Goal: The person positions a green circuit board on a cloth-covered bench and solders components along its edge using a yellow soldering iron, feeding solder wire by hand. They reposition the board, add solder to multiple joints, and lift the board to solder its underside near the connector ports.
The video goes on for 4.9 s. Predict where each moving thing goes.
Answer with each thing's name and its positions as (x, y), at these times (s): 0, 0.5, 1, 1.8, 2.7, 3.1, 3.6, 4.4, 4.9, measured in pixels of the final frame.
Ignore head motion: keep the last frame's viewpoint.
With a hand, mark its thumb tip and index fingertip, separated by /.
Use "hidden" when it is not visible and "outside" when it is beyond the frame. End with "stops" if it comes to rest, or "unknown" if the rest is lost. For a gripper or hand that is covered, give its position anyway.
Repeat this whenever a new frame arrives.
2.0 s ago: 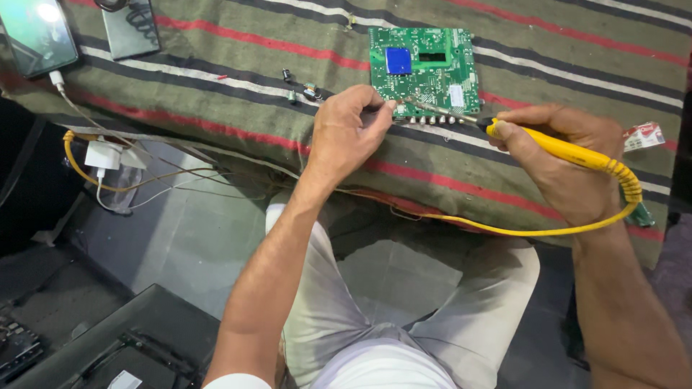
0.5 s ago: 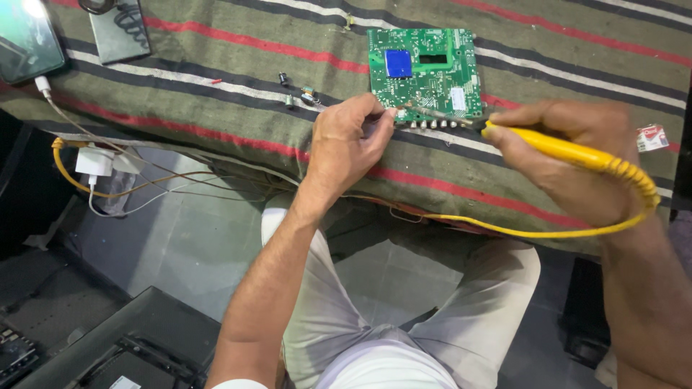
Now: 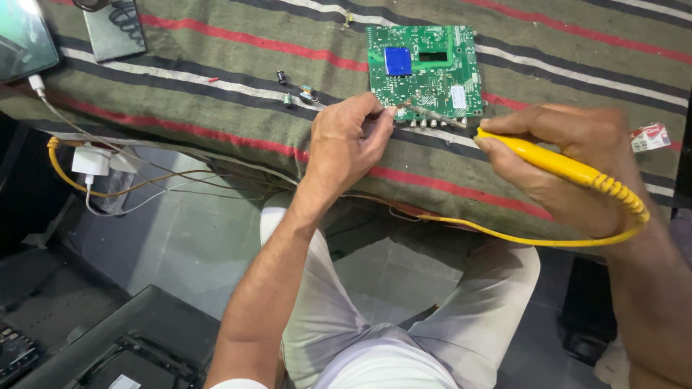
yellow soldering iron: (526, 151) (537, 143) (538, 143) (540, 140) (542, 129) (548, 137) (558, 138) (556, 142) (550, 143)
spool of copper desoldering wick: (371, 122) (374, 122) (376, 123) (379, 124) (383, 130) (386, 133) (391, 139) (383, 130) (383, 130)
left hand: (393, 111)/(378, 118) (395, 111)/(382, 120) (397, 113)/(384, 121) (400, 113)/(386, 123) (403, 120)/(391, 124) (408, 125)/(398, 126) (412, 129)/(403, 130) (404, 118)/(389, 127) (404, 118)/(390, 128)
right hand: (494, 150)/(495, 130) (502, 135)/(505, 119) (503, 136)/(504, 120) (503, 132)/(506, 118) (502, 125)/(505, 105) (511, 132)/(516, 117) (524, 132)/(524, 116) (528, 131)/(528, 116) (523, 134)/(521, 120)

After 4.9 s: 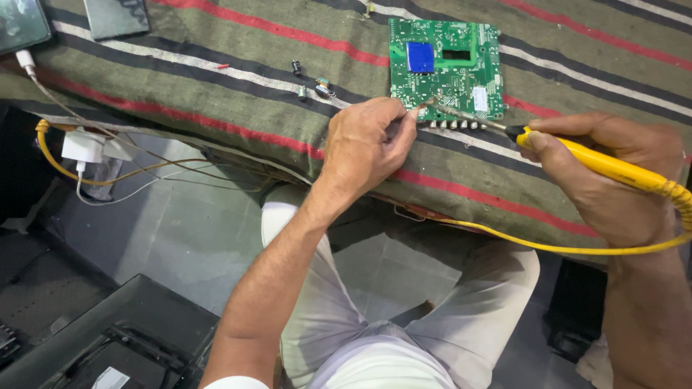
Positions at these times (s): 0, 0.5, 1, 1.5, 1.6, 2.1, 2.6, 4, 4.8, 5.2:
yellow soldering iron: (567, 149) (574, 139) (561, 149) (562, 157) (564, 159) (565, 158) (566, 165) (564, 160) (552, 165) (564, 162)
left hand: (415, 115)/(400, 125) (419, 121)/(404, 129) (419, 120)/(406, 121) (420, 124)/(406, 126) (420, 125)/(407, 127) (420, 124)/(408, 126) (420, 123)/(409, 123) (415, 110)/(400, 113) (406, 97)/(392, 104) (404, 96)/(392, 104)
right hand: (539, 139)/(538, 125) (545, 130)/(544, 117) (525, 141)/(532, 125) (528, 145)/(533, 131) (530, 145)/(535, 131) (537, 143)/(538, 130) (540, 149)/(540, 134) (538, 142)/(537, 134) (530, 145)/(528, 139) (540, 142)/(539, 134)

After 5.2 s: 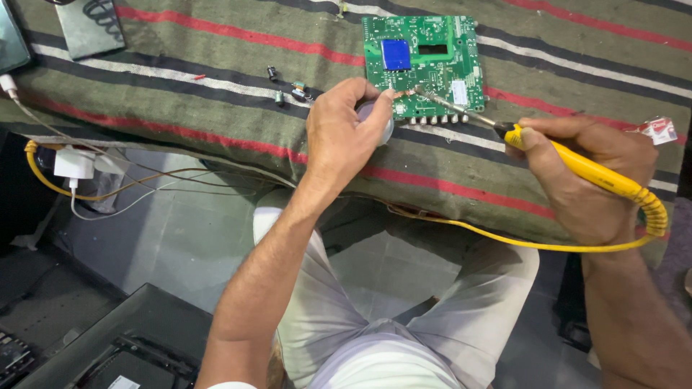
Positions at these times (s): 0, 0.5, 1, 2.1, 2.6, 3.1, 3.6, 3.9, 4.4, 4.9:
yellow soldering iron: (551, 151) (548, 153) (547, 153) (538, 153) (552, 143) (554, 141) (519, 170) (518, 169) (529, 162) (538, 159)
left hand: (389, 94)/(378, 103) (390, 93)/(379, 105) (391, 93)/(380, 103) (402, 108)/(389, 109) (399, 98)/(384, 104) (400, 96)/(386, 105) (395, 94)/(387, 94) stops
right hand: (526, 132)/(525, 124) (529, 136)/(526, 130) (526, 137)/(524, 128) (509, 140)/(511, 126) (525, 127)/(523, 117) (528, 124)/(525, 115) (491, 162)/(493, 141) (488, 161)/(492, 141) (499, 147)/(506, 132) (511, 145)/(516, 127)

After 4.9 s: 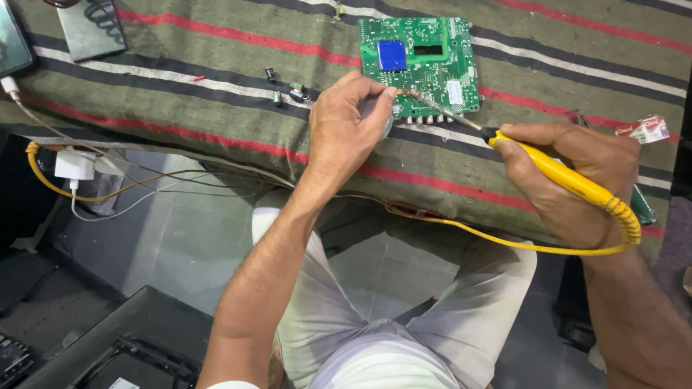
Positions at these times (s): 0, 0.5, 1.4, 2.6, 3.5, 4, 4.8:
yellow soldering iron: (533, 158) (535, 159) (533, 160) (536, 152) (553, 140) (557, 128) (527, 162)
right hand: (506, 144)/(511, 126) (507, 146)/(512, 129) (502, 146)/(508, 131) (505, 142)/(511, 123) (521, 129)/(522, 116) (534, 120)/(527, 110) (495, 162)/(496, 137)

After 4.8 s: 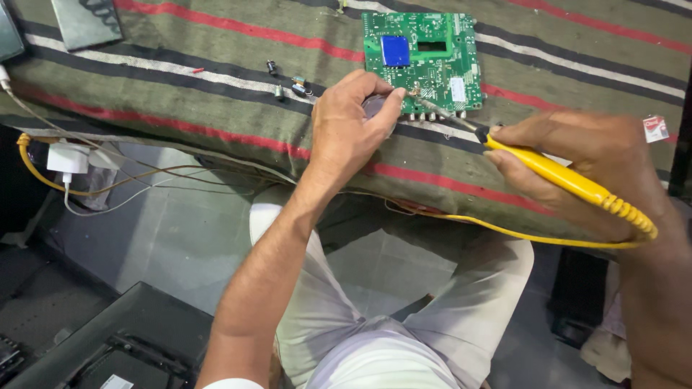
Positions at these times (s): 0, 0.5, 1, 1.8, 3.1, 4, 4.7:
yellow soldering iron: (530, 161) (543, 144) (557, 127) (543, 146) (540, 149) (530, 165) (537, 160)
right hand: (497, 160)/(498, 135) (512, 135)/(516, 121) (531, 111)/(526, 103) (516, 132)/(518, 119) (513, 138)/(514, 123) (506, 154)/(507, 135) (510, 145)/(514, 128)

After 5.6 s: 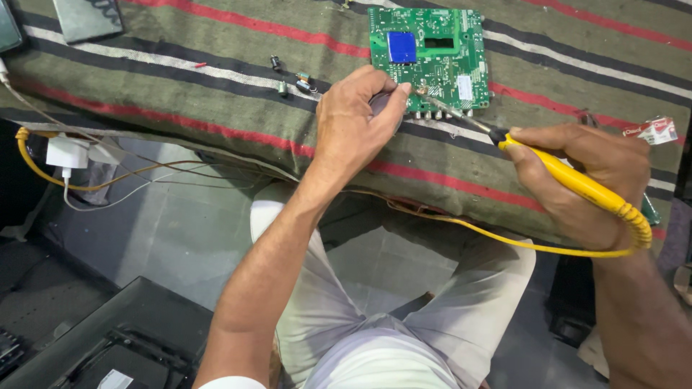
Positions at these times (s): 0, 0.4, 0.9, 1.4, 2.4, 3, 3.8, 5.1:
yellow soldering iron: (543, 162) (528, 173) (542, 163) (547, 177) (539, 177) (547, 173) (570, 135) (573, 142)
spool of copper desoldering wick: (381, 105) (379, 106) (378, 105) (383, 101) (387, 108) (391, 112) (421, 110) (425, 111)
left hand: (407, 86)/(392, 96) (406, 87)/(392, 97) (401, 87)/(390, 90) (407, 84)/(393, 95) (408, 93)/(394, 104) (411, 97)/(397, 107) (426, 121)/(411, 126) (430, 124)/(413, 133)
right hand: (517, 149)/(520, 131) (501, 164)/(503, 144) (517, 147)/(521, 128) (522, 173)/(535, 148) (516, 164)/(521, 151) (523, 156)/(526, 143) (535, 128)/(538, 110) (539, 137)/(539, 117)

